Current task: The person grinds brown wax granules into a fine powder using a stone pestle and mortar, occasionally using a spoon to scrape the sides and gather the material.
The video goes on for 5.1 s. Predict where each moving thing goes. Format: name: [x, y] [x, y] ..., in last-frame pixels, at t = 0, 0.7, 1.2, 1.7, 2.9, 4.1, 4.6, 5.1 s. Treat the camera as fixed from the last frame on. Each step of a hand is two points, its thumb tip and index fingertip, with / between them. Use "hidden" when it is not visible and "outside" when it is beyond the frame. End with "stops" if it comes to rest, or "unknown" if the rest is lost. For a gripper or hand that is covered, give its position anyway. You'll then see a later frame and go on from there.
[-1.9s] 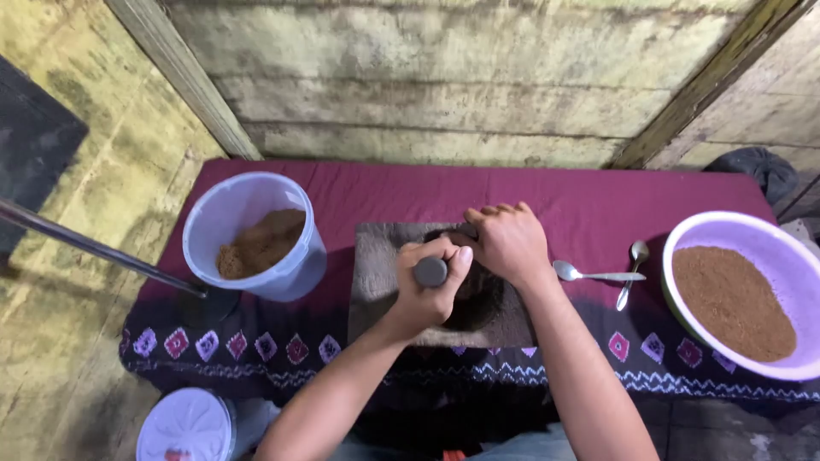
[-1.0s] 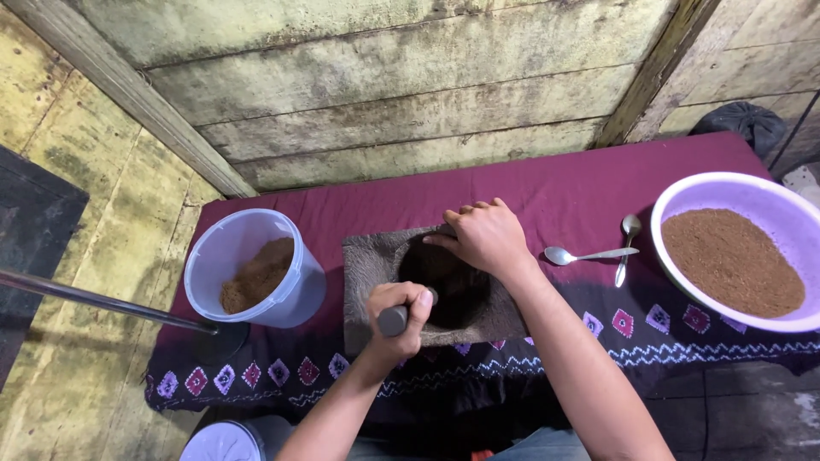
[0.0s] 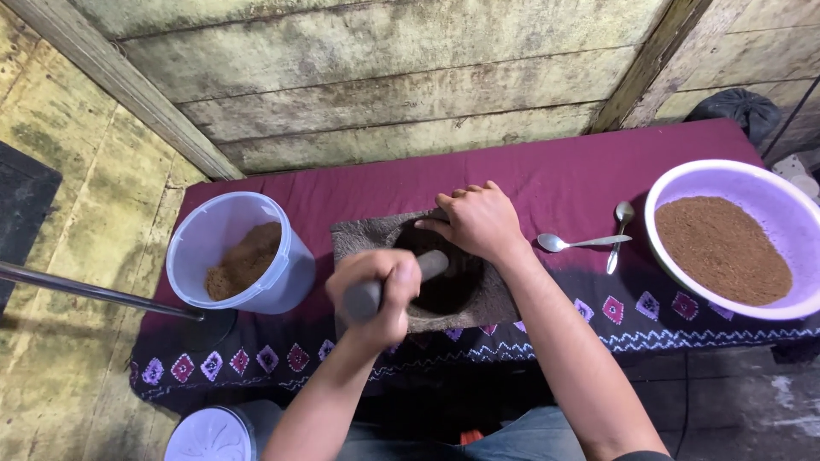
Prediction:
dark stone pestle: [401, 280] [404, 261] [405, 257] [377, 254] [380, 266] [385, 300] [392, 303] [486, 321]
rectangular block mortar: [427, 271] [426, 269] [424, 272] [427, 268] [436, 259] [439, 297] [456, 311] [448, 300]
left hand: [417, 259]/[402, 299] [428, 232]/[416, 268] [429, 226]/[419, 264] [380, 224]/[354, 217] [408, 287]/[343, 249] [402, 321]/[334, 251] [412, 311]/[410, 249] [432, 262]/[395, 251]
right hand: [423, 229]/[445, 212] [428, 229]/[445, 212] [435, 231]/[446, 214] [431, 228]/[448, 207] [471, 272]/[509, 199] [479, 298]/[513, 217] [357, 331]/[342, 294] [523, 325]/[498, 331]

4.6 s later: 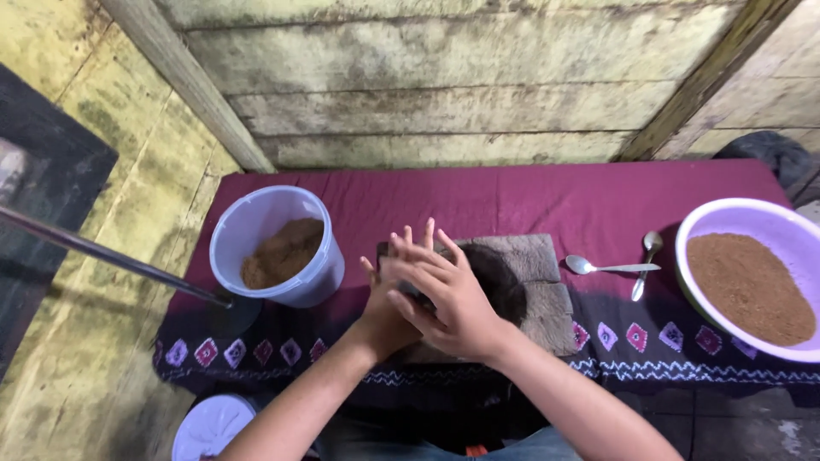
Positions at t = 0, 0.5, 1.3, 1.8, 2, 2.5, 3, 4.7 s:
dark stone pestle: [418, 284] [513, 304] [509, 338] [509, 339] [505, 340] [495, 300] [483, 295] [503, 305]
rectangular block mortar: [479, 297] [468, 290] [469, 302] [472, 305] [472, 311] [470, 312] [470, 316] [475, 308]
left hand: [435, 295]/[441, 233] [456, 252]/[419, 239] [476, 260]/[423, 258] [531, 273]/[532, 232] [511, 285]/[540, 238] [508, 284]/[544, 240] [511, 285]/[542, 243] [497, 267]/[548, 245]
right hand: [392, 299]/[381, 262] [551, 308]/[523, 316] [558, 368]/[523, 372] [561, 370]/[525, 373] [561, 380]/[524, 377] [540, 330]/[516, 342] [508, 295]/[487, 314] [526, 311]/[508, 331]

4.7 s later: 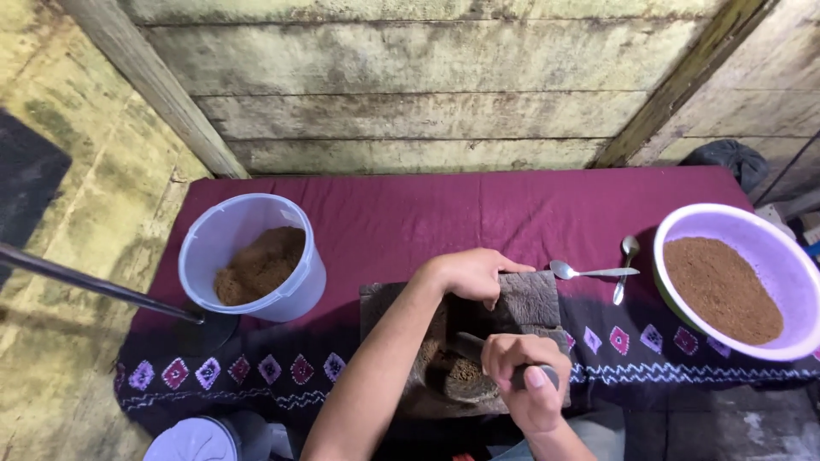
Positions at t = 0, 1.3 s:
dark stone pestle: [500, 360] [519, 379]
right hand: [527, 372]/[505, 384] [606, 442]/[571, 437]

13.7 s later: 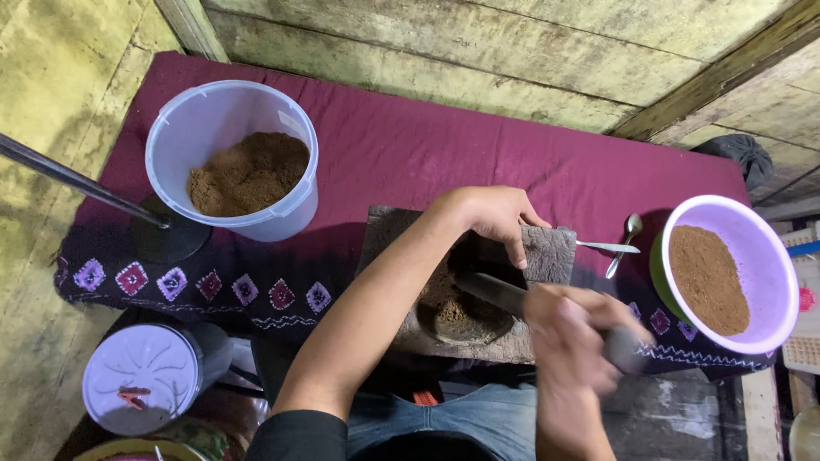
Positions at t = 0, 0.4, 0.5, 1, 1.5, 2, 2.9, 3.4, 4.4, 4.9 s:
dark stone pestle: [538, 310] [541, 304] [547, 319] [522, 297] [540, 247] [538, 237] [536, 239] [540, 242] [540, 249] [532, 297]
left hand: [523, 271]/[549, 232] [530, 272]/[557, 232] [532, 272]/[559, 233] [540, 262]/[550, 229] [579, 210]/[569, 227] [552, 251]/[558, 244] [557, 255]/[559, 244] [561, 263]/[564, 250] [580, 203]/[560, 241] [530, 257]/[522, 229]
right hand: [619, 334]/[637, 334] [584, 316]/[607, 331] [612, 351]/[648, 341] [527, 277]/[529, 306] [580, 204]/[612, 165] [726, 278]/[695, 225] [688, 276]/[681, 233] [519, 297]/[597, 225] [585, 249]/[642, 192] [598, 297]/[560, 320]

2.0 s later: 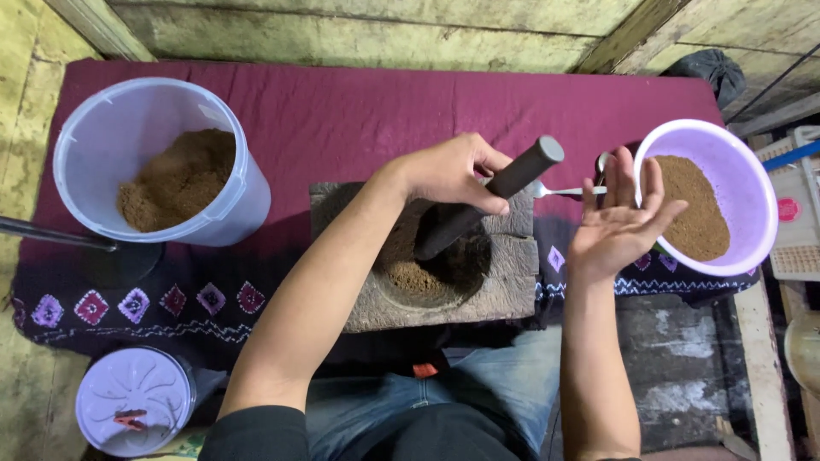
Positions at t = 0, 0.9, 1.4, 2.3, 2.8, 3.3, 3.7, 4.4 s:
dark stone pestle: [487, 201] [484, 203] [487, 206] [485, 213] [478, 265] [466, 266] [502, 303] [498, 316]
left hand: [502, 213]/[508, 204] [506, 216]/[507, 204] [510, 223]/[512, 210] [516, 159]/[508, 201] [486, 222]/[478, 195] [486, 220]/[477, 213] [487, 223]/[480, 217] [489, 223]/[469, 214]
right hand: [677, 209]/[645, 160] [645, 213]/[635, 171] [481, 264]/[545, 177] [527, 206]/[576, 136] [540, 254]/[510, 283] [494, 259]/[486, 277] [576, 323]/[540, 330] [579, 350]/[565, 344]

